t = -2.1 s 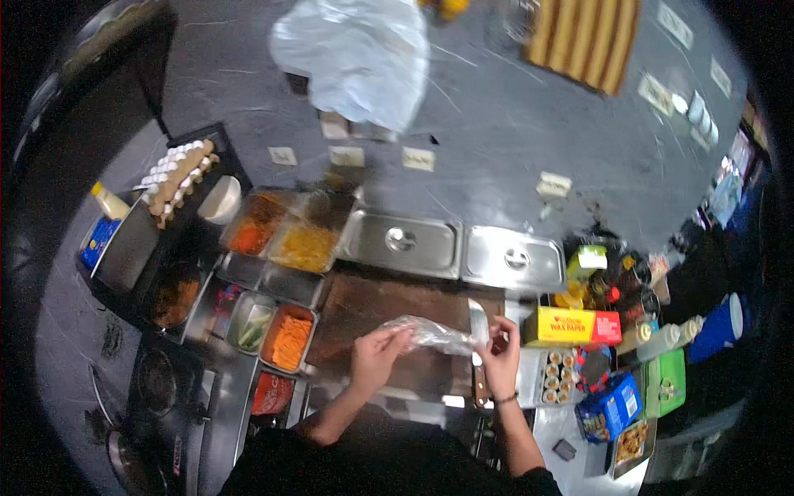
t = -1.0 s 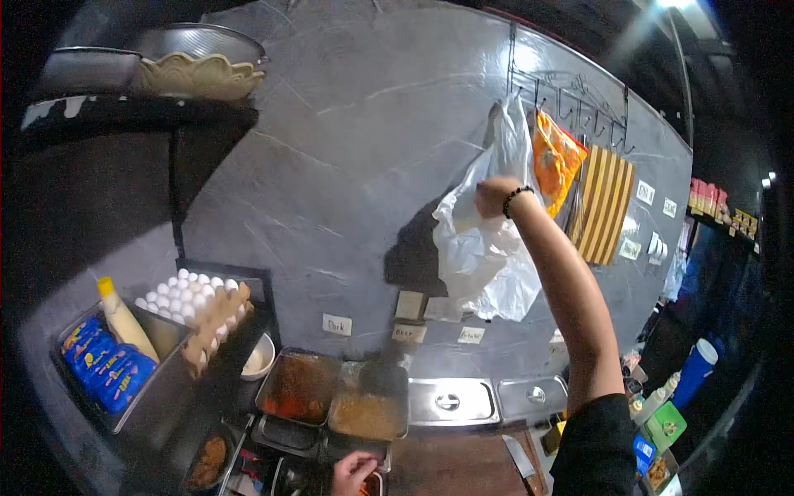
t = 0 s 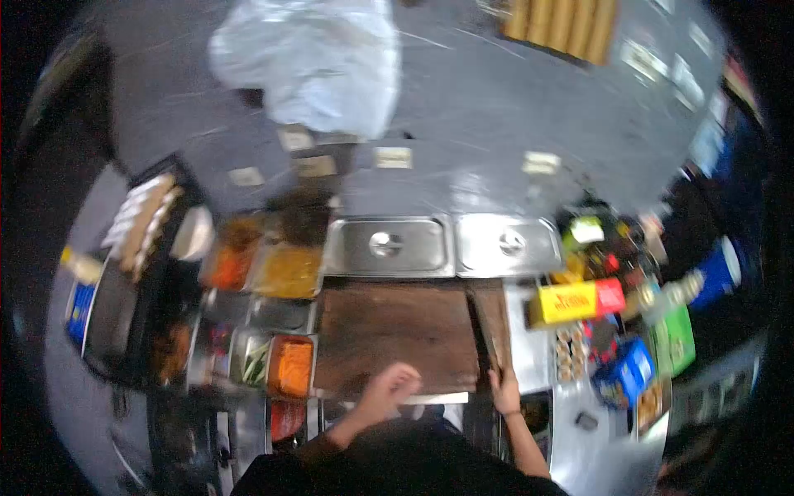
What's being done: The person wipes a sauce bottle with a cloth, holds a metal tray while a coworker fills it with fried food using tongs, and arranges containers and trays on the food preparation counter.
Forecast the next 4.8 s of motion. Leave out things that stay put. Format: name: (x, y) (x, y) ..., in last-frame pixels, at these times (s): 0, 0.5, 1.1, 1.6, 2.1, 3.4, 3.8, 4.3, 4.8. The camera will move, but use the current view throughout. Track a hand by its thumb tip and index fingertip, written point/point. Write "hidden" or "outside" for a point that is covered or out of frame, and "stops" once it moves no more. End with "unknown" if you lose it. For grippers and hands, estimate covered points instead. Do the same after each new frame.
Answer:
kitchen knife with wooden handle: (490, 347) (196, 394) hidden hidden hidden hidden hidden hidden hidden
red and blue cloth pot holder: (603, 341) (603, 341) (603, 341) (603, 341) (603, 341) (601, 328) (606, 328) stops
left hand: (412, 378)/(414, 378) (337, 431)/(334, 426) (231, 450)/(231, 445) (272, 447)/(271, 442) (433, 419)/(431, 414) (470, 354)/(467, 351) (493, 362)/(489, 359) (533, 367)/(529, 363) (547, 361)/(543, 358)
right hand: (492, 370)/(498, 366) (227, 411)/(227, 401) (118, 368)/(119, 364) (304, 384)/(309, 379) (478, 346)/(476, 343) (593, 336)/(599, 337) (595, 336)/(601, 333) (598, 332)/(606, 332) (645, 284)/(654, 302)

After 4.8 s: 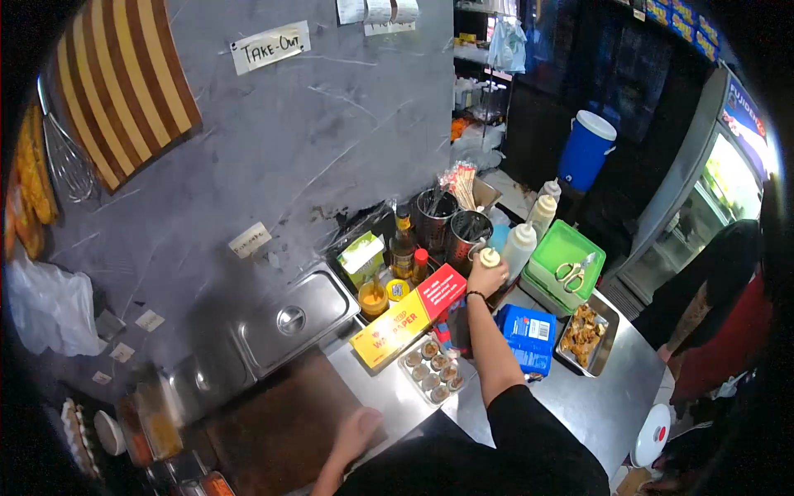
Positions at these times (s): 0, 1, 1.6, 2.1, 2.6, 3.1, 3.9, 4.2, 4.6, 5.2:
squeeze bottle of pale yellow sauce: (489, 264) (391, 399) (390, 419) (643, 349) (460, 355) (465, 322) (456, 321) (475, 324) (469, 331) (605, 357)
left hand: (379, 416)/(378, 413) (383, 424)/(380, 387) (361, 395)/(395, 404) (334, 411)/(350, 409) (338, 415)/(350, 411) (347, 410)/(357, 411) (338, 412)/(348, 412) (341, 413)/(349, 412) (342, 412)/(350, 411) (344, 419)/(351, 421)
right hand: (476, 251)/(503, 258) (376, 397)/(391, 379) (392, 434)/(372, 405) (659, 372)/(639, 316) (435, 369)/(466, 338) (455, 320)/(468, 305) (444, 317)/(460, 301) (465, 321)/(476, 306) (458, 328)/(473, 313) (501, 339)/(518, 309)

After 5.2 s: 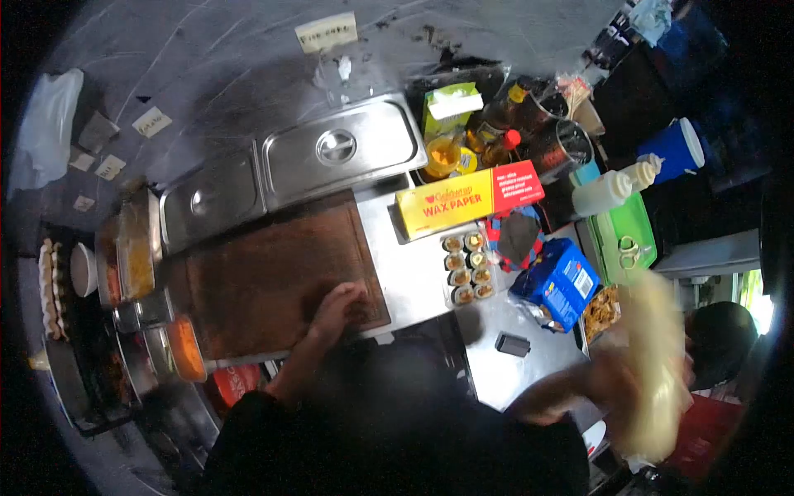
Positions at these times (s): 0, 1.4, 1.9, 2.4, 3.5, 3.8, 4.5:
squeeze bottle of pale yellow sauce: (651, 366) (508, 241) (501, 248) (541, 253) (527, 279) (528, 280) (508, 265)
right hand: (585, 284)/(611, 263) (503, 234)/(522, 223) (499, 240)/(519, 230) (536, 251)/(555, 239) (522, 273)/(547, 263) (523, 272)/(547, 263) (503, 257)/(527, 244)

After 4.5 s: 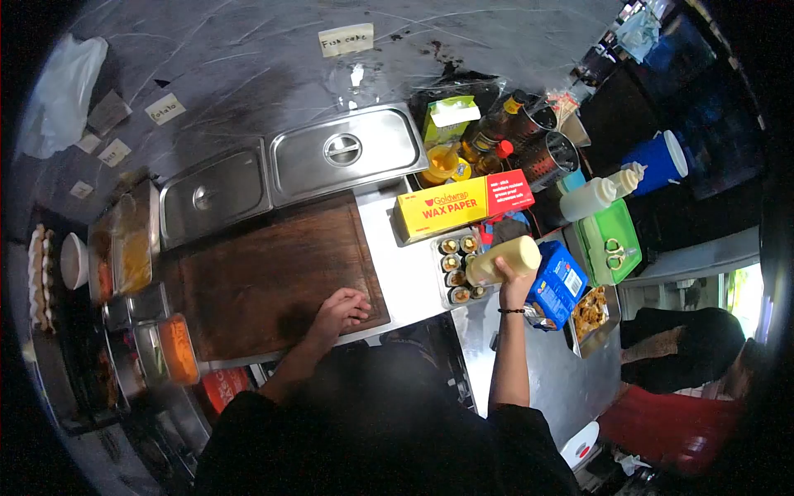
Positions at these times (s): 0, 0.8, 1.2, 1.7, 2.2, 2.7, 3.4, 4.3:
squeeze bottle of pale yellow sauce: (504, 262) (507, 270) (506, 279) (509, 279) (432, 268) (316, 281) (309, 271) (309, 271)
red and blue cloth pot holder: (506, 229) (506, 229) (506, 229) (506, 229) (506, 229) (506, 229) (517, 230) (609, 307)
left hand: (358, 291)/(363, 294) (356, 291)/(362, 294) (362, 290)/(366, 294) (359, 289)/(364, 294) (306, 281)/(313, 281) (237, 275)/(239, 272) (188, 273)/(184, 265) (515, 248)/(520, 235)
right hand: (498, 256)/(520, 244) (504, 265)/(521, 253) (502, 273)/(517, 263) (509, 272)/(524, 264) (451, 255)/(428, 248) (334, 257)/(308, 260) (506, 231)/(520, 223) (606, 309)/(604, 296)

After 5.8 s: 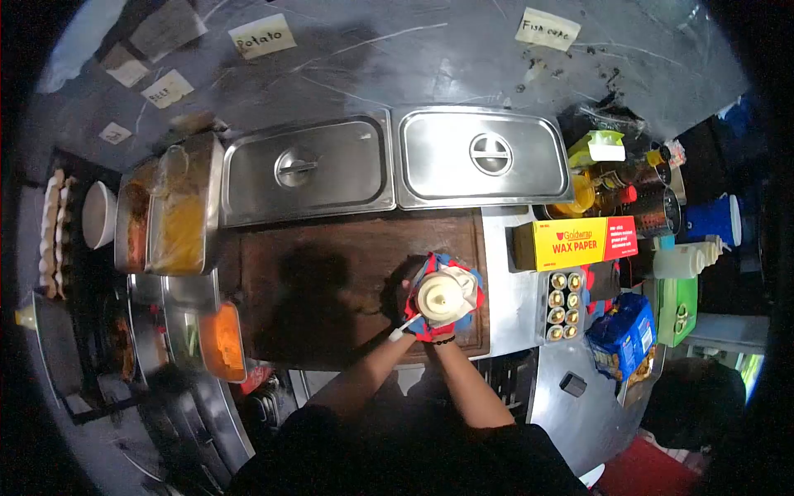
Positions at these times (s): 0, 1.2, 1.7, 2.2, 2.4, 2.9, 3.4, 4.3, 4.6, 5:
squeeze bottle of pale yellow sauce: (442, 298) (436, 275) (438, 276) (407, 274) (421, 273) (415, 367) (418, 355) (410, 381) (392, 377) (391, 401)
red and blue cloth pot holder: (464, 291) (467, 314) (462, 323) (377, 376) (412, 395) (565, 309) (424, 352) (551, 307) (391, 396) (412, 423)
red and blue cloth pot holder: (418, 310) (413, 320) (413, 339) (365, 326) (385, 330) (345, 420) (395, 397) (376, 405) (369, 405) (357, 426)
left hand: (394, 278)/(422, 265) (415, 292)/(437, 265) (443, 332)/(432, 269) (377, 277)/(426, 270) (408, 302)/(436, 297) (358, 425)/(438, 374) (434, 395)/(439, 328) (397, 422)/(425, 350) (398, 409)/(404, 340) (382, 438)/(421, 382)
right hand: (452, 291)/(433, 274) (465, 278)/(476, 245) (468, 262)/(474, 217) (374, 366)/(389, 329) (400, 383)/(431, 352) (560, 294)/(564, 251) (408, 304)/(420, 276) (612, 264)/(588, 247) (376, 371)/(415, 311) (394, 418)/(401, 342)

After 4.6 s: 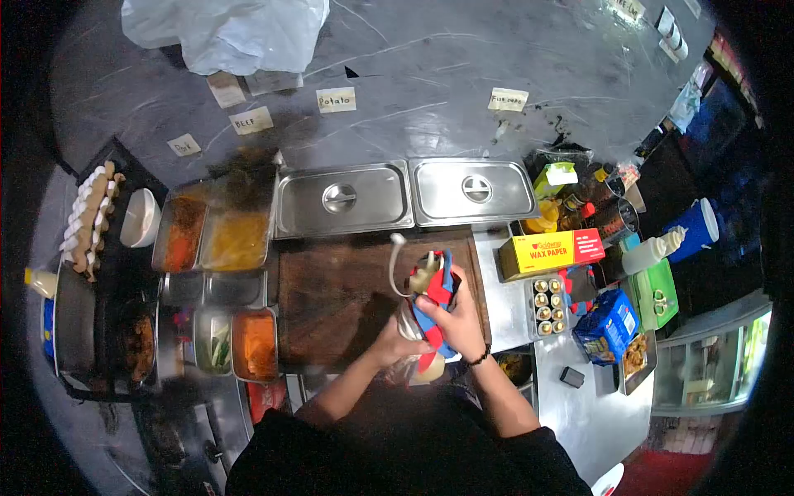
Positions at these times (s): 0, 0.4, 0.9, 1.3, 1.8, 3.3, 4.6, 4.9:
squeeze bottle of pale yellow sauce: (426, 322) (430, 328) (412, 296) (419, 294) (417, 257) (403, 237) (453, 301) (443, 327)
red and blue cloth pot holder: (435, 301) (455, 295) (432, 303) (440, 294) (423, 316) (431, 301) (511, 296) (479, 294)
red and blue cloth pot holder: (408, 351) (404, 356) (393, 324) (391, 314) (397, 299) (395, 291) (407, 314) (419, 357)
left hand: (432, 345)/(431, 298) (426, 357)/(448, 316) (409, 297)/(421, 282) (403, 304)/(422, 286) (404, 264)/(441, 263) (394, 247)/(427, 240) (436, 314)/(416, 283) (453, 342)/(442, 298)
right hand: (420, 301)/(441, 259) (440, 311)/(437, 268) (426, 319)/(432, 279) (431, 309)/(442, 250) (420, 321)/(423, 305) (422, 309)/(425, 266) (499, 289)/(503, 267) (450, 310)/(461, 284)

